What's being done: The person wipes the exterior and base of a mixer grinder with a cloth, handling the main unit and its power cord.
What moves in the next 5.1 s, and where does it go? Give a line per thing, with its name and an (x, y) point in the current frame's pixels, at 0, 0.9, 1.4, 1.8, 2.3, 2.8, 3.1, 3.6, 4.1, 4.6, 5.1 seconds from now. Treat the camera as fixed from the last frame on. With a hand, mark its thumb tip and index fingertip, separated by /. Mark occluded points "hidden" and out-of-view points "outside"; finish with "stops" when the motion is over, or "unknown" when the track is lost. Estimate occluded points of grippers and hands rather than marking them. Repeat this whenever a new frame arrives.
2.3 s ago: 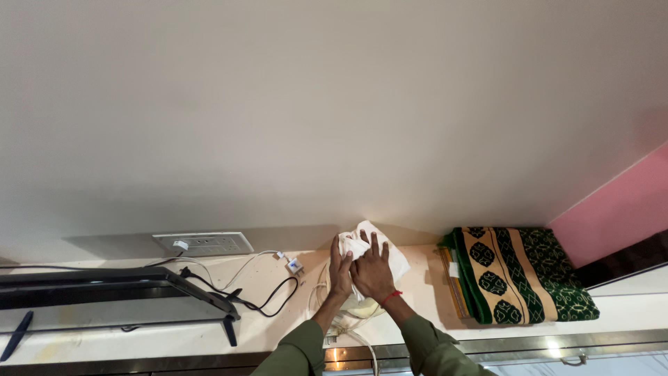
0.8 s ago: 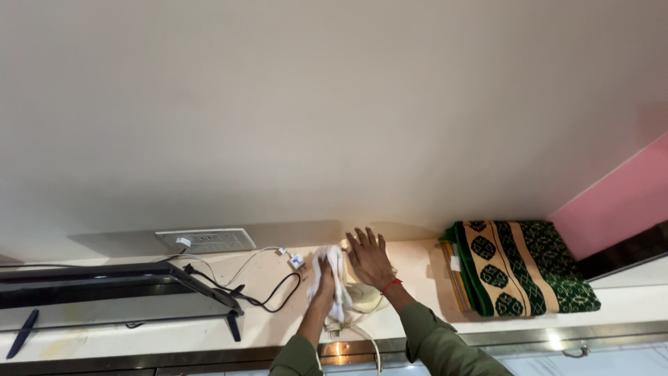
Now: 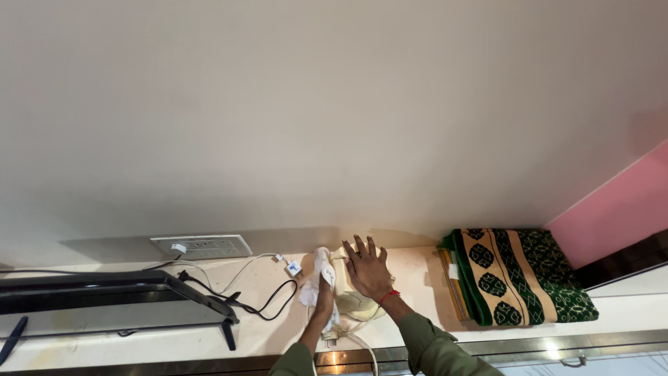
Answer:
white cloth: (318, 280) (328, 270) (327, 280) (337, 267) (376, 268) (371, 260) (372, 258) (384, 260) (385, 257) (390, 264) (396, 273)
cream mixer grinder base: (353, 292) (359, 293) (362, 296) (367, 299) (347, 288) (347, 288) (366, 292) (362, 288) (363, 282) (360, 284) (356, 281)
left hand: (326, 267)/(323, 257) (341, 289)/(337, 268) (347, 294)/(335, 273) (362, 290)/(356, 264) (404, 330)/(399, 296) (364, 299)/(372, 283) (367, 265)/(355, 243) (374, 268)/(359, 243) (372, 269)/(358, 244) (383, 292)/(375, 259) (386, 287)/(374, 264)
right hand: (347, 261)/(346, 240) (346, 261)/(346, 242) (347, 259)/(347, 241) (360, 251)/(356, 239) (357, 300)/(362, 272) (366, 267)/(360, 255) (373, 248)/(371, 234) (388, 256)/(380, 243) (380, 244)/(368, 244) (390, 255)/(376, 254) (395, 271)/(389, 274)

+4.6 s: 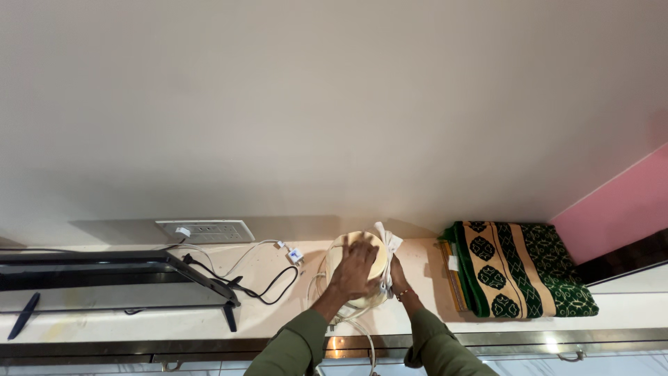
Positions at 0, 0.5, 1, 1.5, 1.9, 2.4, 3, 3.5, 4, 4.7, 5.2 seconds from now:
white cloth: (388, 253) (394, 262) (408, 270) (398, 273) (375, 250) (357, 245) (337, 263) (343, 284) (338, 291) (356, 244) (351, 245)
cream mixer grinder base: (357, 272) (354, 269) (358, 266) (357, 265) (344, 275) (341, 283) (343, 249) (348, 257) (346, 259) (344, 277) (340, 276)
left hand: (380, 280)/(373, 247) (383, 275)/(372, 252) (377, 254)/(360, 241) (328, 246)/(321, 254) (311, 263)/(312, 281) (304, 276)/(317, 290) (337, 283)/(347, 275) (326, 310)/(336, 308) (305, 268)/(310, 261) (326, 255)/(329, 228) (318, 252)/(321, 227)
right hand: (389, 244)/(375, 243) (393, 260)/(387, 262) (416, 267)/(408, 273) (408, 259)/(392, 257) (365, 267)/(385, 251) (358, 265)/(365, 247) (341, 291)/(336, 273) (353, 303)/(346, 294) (351, 311)/(340, 297) (337, 265)/(344, 247) (335, 276)/(346, 268)

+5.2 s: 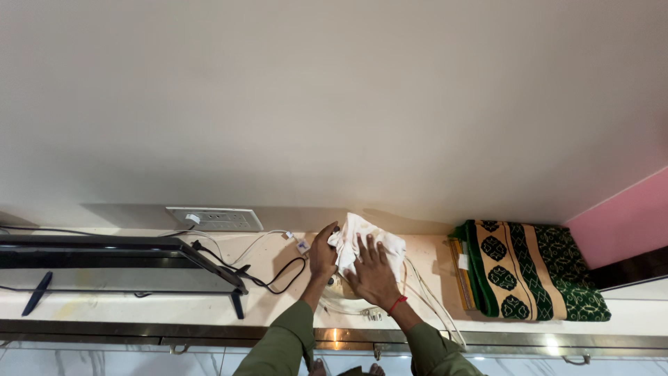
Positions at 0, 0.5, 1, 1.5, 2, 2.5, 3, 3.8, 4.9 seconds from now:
white cloth: (364, 241) (355, 230) (354, 228) (352, 228) (356, 241) (349, 245) (350, 251) (330, 254) (330, 250)
left hand: (330, 246)/(335, 221) (332, 241)/(335, 226) (333, 240)/(333, 224) (333, 239)/(326, 224) (330, 242)/(325, 222) (333, 237)/(328, 228) (333, 247)/(331, 242) (357, 259)/(351, 236) (364, 270)/(368, 249)
right hand: (348, 272)/(358, 264) (356, 246)/(360, 222) (351, 243)/(360, 219) (358, 242)/(361, 219) (357, 268)/(354, 241) (346, 281)/(346, 245) (360, 262)/(355, 234) (375, 251)/(379, 232) (375, 249)/(378, 232)

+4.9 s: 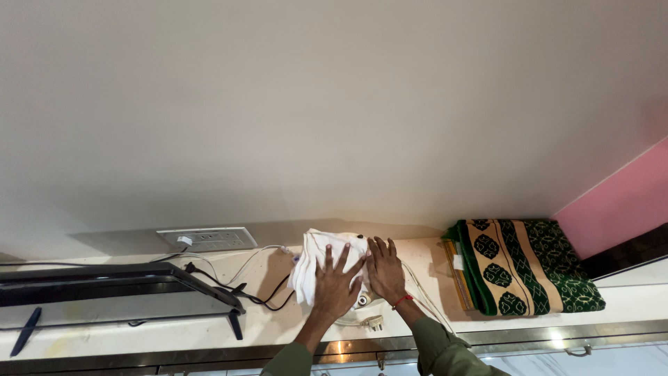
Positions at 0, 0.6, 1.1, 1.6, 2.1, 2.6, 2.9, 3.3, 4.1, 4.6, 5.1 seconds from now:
white cloth: (324, 261) (327, 261) (325, 258) (320, 260) (326, 268) (332, 258) (329, 262) (332, 257) (337, 256) stops
left hand: (359, 279)/(362, 257) (367, 280)/(368, 258) (367, 271)/(357, 244) (352, 270)/(338, 244) (362, 289)/(366, 274) (371, 287)/(369, 252) (365, 289)/(365, 262) (372, 282)/(369, 251) (374, 281)/(370, 251) (374, 278)/(371, 251) (370, 276)/(371, 251)
right hand: (368, 256)/(371, 239) (367, 255)/(370, 240) (368, 255)/(370, 241) (368, 252)/(370, 239) (368, 255)/(369, 241) (370, 254)/(374, 243) (370, 254)/(374, 242) (369, 254)/(373, 241) (375, 251)/(381, 238) (404, 288)/(399, 281) (395, 302)/(388, 297)

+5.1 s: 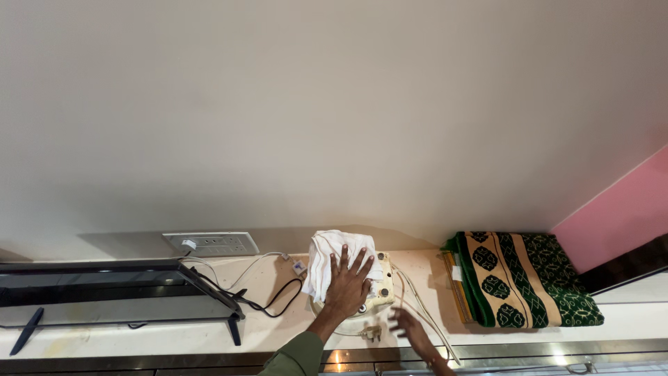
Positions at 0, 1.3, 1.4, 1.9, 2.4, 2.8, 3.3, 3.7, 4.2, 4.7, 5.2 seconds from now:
white cloth: (339, 260) (346, 259) (346, 255) (348, 264) (355, 288) (327, 254) (294, 216) (348, 244) (347, 248) (342, 260) (357, 254)
white power cord with plug: (425, 308) (435, 242) (385, 264) (347, 291) (346, 292) (350, 289) (350, 297) (328, 315) (338, 313) (381, 248) (417, 244)
left hand: (369, 281)/(371, 257) (343, 248)/(354, 246) (348, 245)/(357, 239) (359, 259)/(371, 256) (366, 270)/(374, 271) (308, 239)/(320, 243) (297, 215)/(302, 212) (369, 250)/(368, 244) (373, 252)/(363, 257) (353, 262)/(352, 265) (373, 257)/(373, 248)
right hand: (394, 309)/(387, 304) (399, 257)/(395, 253) (389, 260)/(386, 249) (371, 272)/(373, 241) (372, 268)/(366, 241) (375, 266)/(372, 249) (360, 295)/(355, 277) (367, 283)/(367, 273) (370, 266)/(371, 255) (397, 242)/(397, 241) (383, 255)/(384, 241)

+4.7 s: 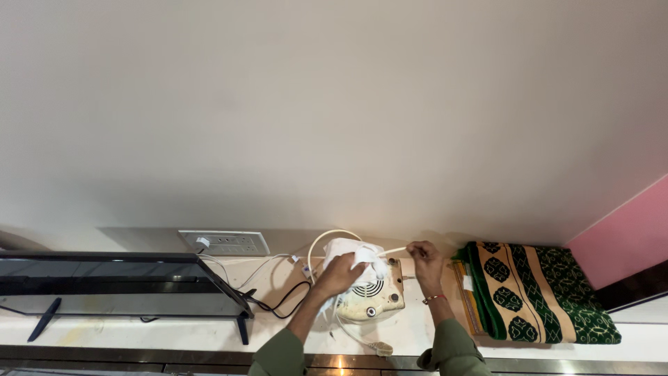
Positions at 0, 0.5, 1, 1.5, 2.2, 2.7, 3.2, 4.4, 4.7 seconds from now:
white cloth: (355, 261) (371, 255) (369, 258) (384, 256) (378, 257) (361, 258) (366, 252) (363, 262) (386, 258)
white power cord with plug: (395, 251) (432, 247) (426, 265) (464, 274) (458, 289) (421, 242) (404, 243) (432, 241) (463, 261)
left hand: (366, 264)/(364, 267) (387, 258)/(387, 250) (386, 274)/(382, 264) (411, 266)/(409, 262) (380, 263)/(383, 256) (358, 257)/(358, 250) (371, 258)/(367, 251) (369, 253)/(363, 248) (387, 259)/(388, 250)
right hand: (409, 247)/(409, 246) (397, 258)/(397, 244) (449, 268)/(447, 264) (424, 268)/(426, 256) (412, 277)/(411, 269) (449, 257)/(443, 256) (414, 247)/(410, 249) (473, 250)/(467, 246) (422, 255)/(421, 248)

